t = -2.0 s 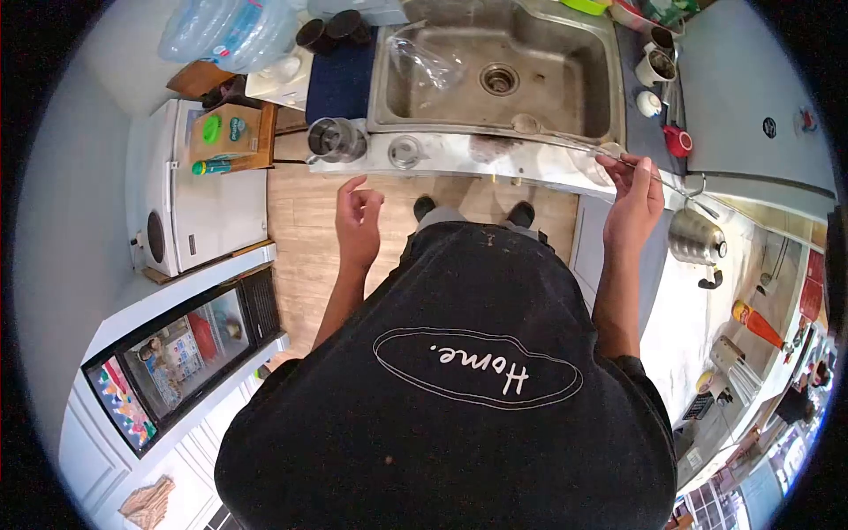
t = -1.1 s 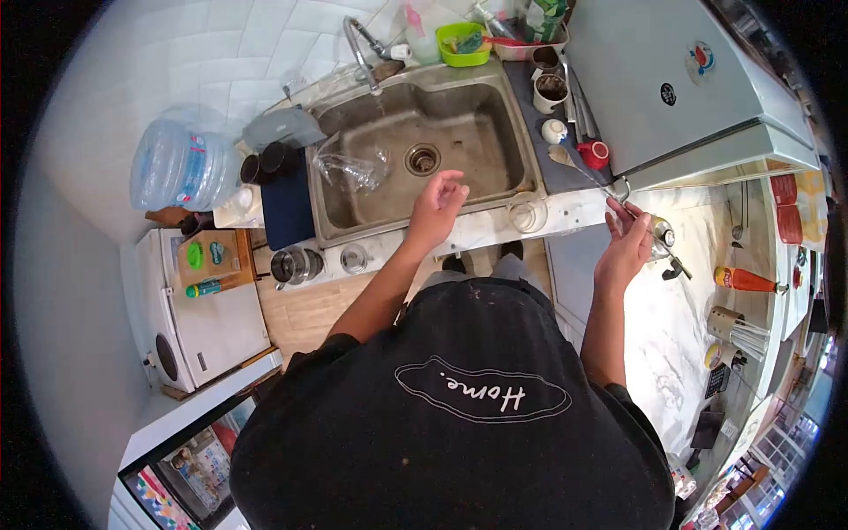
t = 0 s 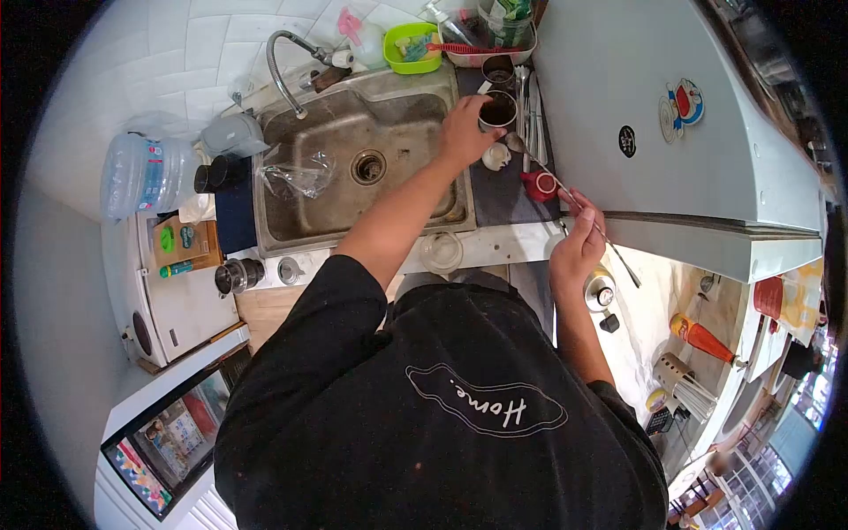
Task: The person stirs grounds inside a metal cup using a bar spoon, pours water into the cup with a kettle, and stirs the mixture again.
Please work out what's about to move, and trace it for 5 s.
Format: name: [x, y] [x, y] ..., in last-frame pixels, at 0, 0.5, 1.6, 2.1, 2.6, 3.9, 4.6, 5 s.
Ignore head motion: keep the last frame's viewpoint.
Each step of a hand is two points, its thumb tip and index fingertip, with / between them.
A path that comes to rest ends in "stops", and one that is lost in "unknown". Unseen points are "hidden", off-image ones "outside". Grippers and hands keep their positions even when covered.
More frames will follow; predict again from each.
long twisted metal bar spoon: [578, 203] [588, 205] [267, 324] [191, 365] [184, 368] [189, 364] [225, 286] [219, 295]
white paper cup of coffee grounds: [497, 113] [497, 111] [251, 277] [196, 321] [193, 322] [197, 330] [206, 330] [208, 324]
left hand: [500, 131]/[488, 100] [504, 131]/[479, 87] [268, 285]/[192, 288] [208, 324]/[155, 341] [203, 326]/[157, 339] [206, 332]/[161, 344] [214, 331]/[178, 336] [214, 328]/[180, 329]
right hand: [588, 208]/[570, 194] [601, 210]/[581, 192] [271, 343]/[272, 313] [191, 379]/[191, 357] [181, 374]/[185, 359] [186, 367]/[189, 356] [220, 285]/[225, 282] [214, 295]/[219, 292]

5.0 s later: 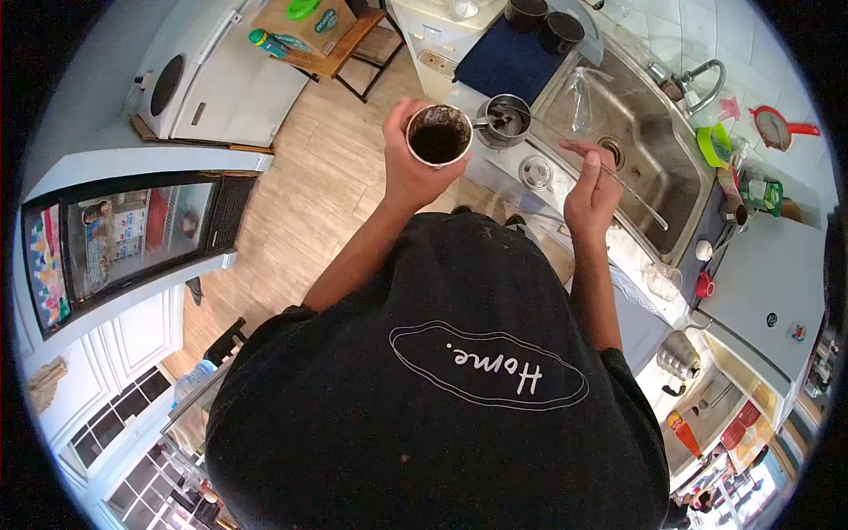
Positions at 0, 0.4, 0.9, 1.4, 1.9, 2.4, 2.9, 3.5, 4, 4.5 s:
long twisted metal bar spoon: [587, 155] [619, 166] [592, 181] [579, 175] [573, 170] [609, 161] [593, 155] [620, 174] [582, 181] [575, 178]
white paper cup of coffee grounds: [439, 136] [458, 127] [478, 129] [477, 130] [477, 136] [466, 132] [449, 135] [470, 131] [475, 124] [474, 121]
left hand: [466, 154]/[405, 98] [480, 150]/[432, 83] [499, 155]/[435, 71] [501, 157]/[437, 76] [498, 162]/[439, 81] [489, 155]/[430, 84] [477, 153]/[413, 90] [495, 157]/[435, 79] [496, 150]/[432, 71] [496, 144]/[430, 67]
right hand: [592, 151]/[571, 144] [640, 171]/[617, 157] [603, 179]/[580, 164] [579, 167]/[556, 156] [574, 162]/[550, 152] [646, 172]/[622, 162] [609, 154]/[588, 151] [647, 182]/[623, 169] [576, 172]/[563, 159] [572, 167]/[552, 154]

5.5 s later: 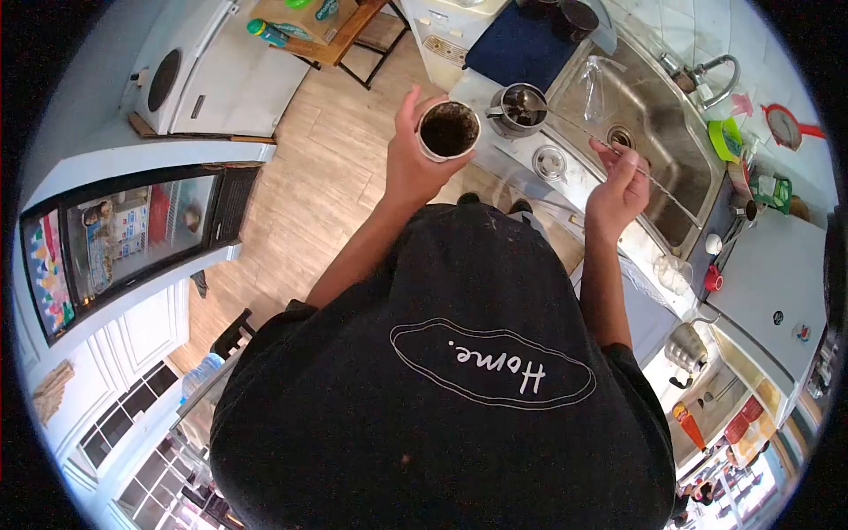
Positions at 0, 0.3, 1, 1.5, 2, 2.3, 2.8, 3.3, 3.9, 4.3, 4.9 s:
long twisted metal bar spoon: [612, 151] [584, 169] [584, 185] [582, 178] [655, 165] [685, 184] [689, 227] [695, 240] [682, 200] [668, 176] [632, 132]
white paper cup of coffee grounds: [448, 131] [453, 129] [459, 132] [463, 134] [504, 136] [560, 126] [589, 151] [602, 158] [598, 171] [543, 173] [474, 177]
right hand: [631, 153]/[613, 144] [586, 160]/[576, 152] [577, 171]/[568, 159] [580, 171]/[573, 161] [692, 191]/[671, 171] [726, 214]/[704, 189] [697, 225]/[676, 209] [699, 234]/[677, 218] [699, 195]/[675, 192] [695, 177]/[676, 173] [638, 125]/[614, 120]

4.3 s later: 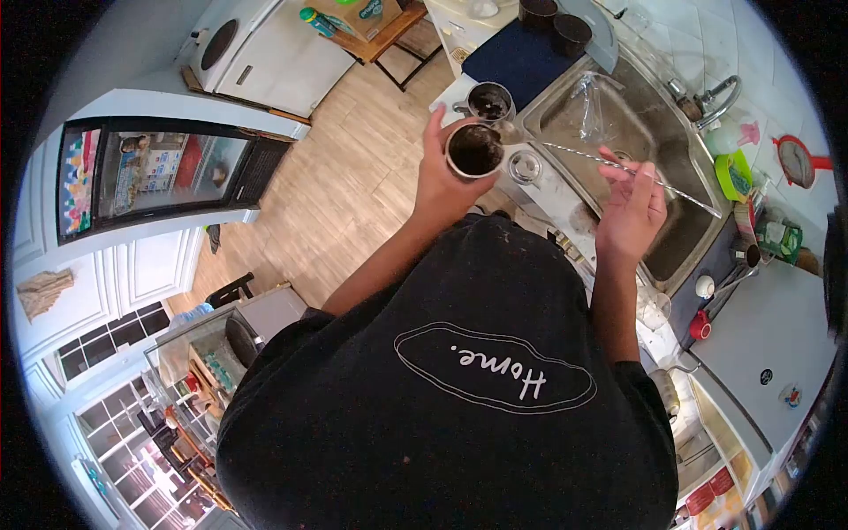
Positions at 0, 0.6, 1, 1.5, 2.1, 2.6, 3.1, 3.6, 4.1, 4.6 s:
long twisted metal bar spoon: [615, 164] [581, 122] [570, 127] [580, 156] [561, 170] [569, 153] [581, 146] [572, 125] [563, 120] [470, 82]
white paper cup of coffee grounds: [474, 151] [421, 154] [426, 150] [447, 132] [462, 127] [460, 131] [443, 126] [400, 95] [412, 79] [420, 64]
left hand: [499, 173]/[440, 105] [449, 164]/[383, 130] [454, 162]/[390, 121] [481, 155]/[401, 96] [498, 150]/[410, 88] [495, 154]/[411, 94] [470, 146]/[403, 91] [428, 112]/[367, 64] [433, 102]/[391, 43] [439, 94]/[401, 23]
right hand: [648, 168]/[624, 162] [584, 113]/[565, 112] [573, 120]/[556, 113] [602, 155]/[572, 145] [537, 153]/[522, 152] [567, 145]/[544, 142] [625, 149]/[596, 143] [588, 123]/[569, 119] [586, 123]/[568, 118] [485, 82]/[483, 79]

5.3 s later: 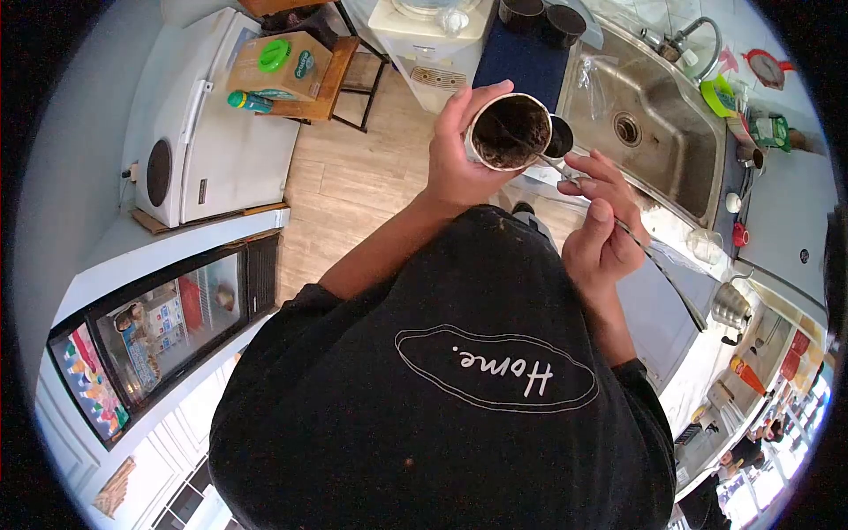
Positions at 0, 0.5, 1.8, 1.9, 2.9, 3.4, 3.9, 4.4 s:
long twisted metal bar spoon: [604, 212] [609, 178] [650, 197] [658, 199] [585, 216] [604, 192] [632, 195] [618, 183]
white paper cup of coffee grounds: [510, 132] [505, 135] [477, 134] [480, 133] [494, 144] [509, 149] [489, 146] [479, 142]
left hand: [535, 163]/[462, 85] [529, 162]/[459, 85] [499, 160]/[441, 91] [503, 160]/[445, 90] [522, 170]/[453, 97] [523, 173]/[470, 99] [503, 170]/[455, 99] [494, 165]/[444, 98]
right hand: [599, 194]/[586, 183] [631, 178]/[602, 168] [659, 192]/[641, 179] [671, 199]/[652, 186] [573, 196]/[559, 185] [621, 188]/[592, 175] [667, 207]/[647, 197] [632, 190]/[615, 181]

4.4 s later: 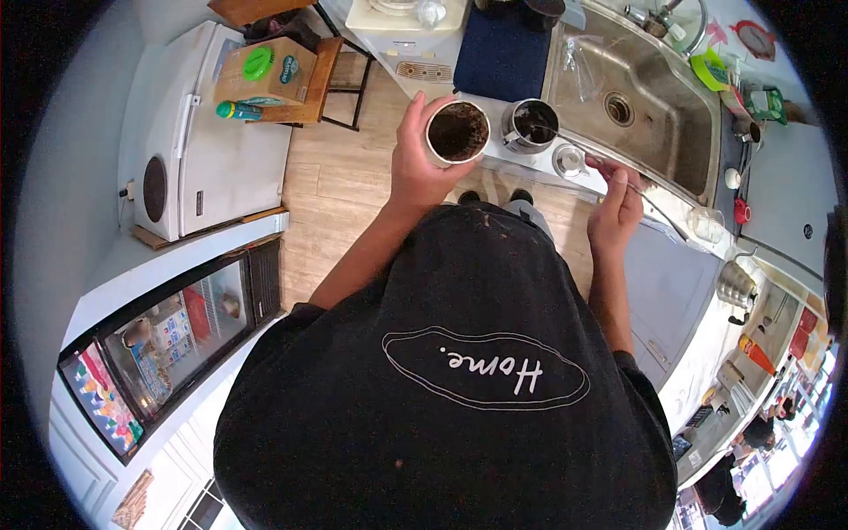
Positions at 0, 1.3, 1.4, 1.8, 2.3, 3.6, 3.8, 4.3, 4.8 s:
long twisted metal bar spoon: [607, 164] [689, 214] [700, 228] [734, 321] [747, 319] [782, 215] [786, 202] [776, 176] [773, 173]
white paper cup of coffee grounds: [457, 134] [546, 171] [577, 191] [680, 285] [718, 291] [763, 186] [768, 176] [768, 165] [760, 163]
left hand: [476, 155]/[417, 93] [542, 189]/[512, 105] [564, 203]/[545, 122] [652, 279]/[670, 222] [686, 286]/[715, 240] [744, 198]/[755, 156] [752, 189]/[761, 149] [754, 174]/[762, 141] [744, 172]/[749, 136]
right hand: [622, 171]/[604, 162] [721, 242]/[702, 219] [732, 259]/[715, 238] [743, 317]/[724, 306] [749, 313]/[738, 300] [781, 214]/[773, 207] [786, 201]/[778, 195] [777, 173]/[769, 170] [771, 167]/[765, 167]

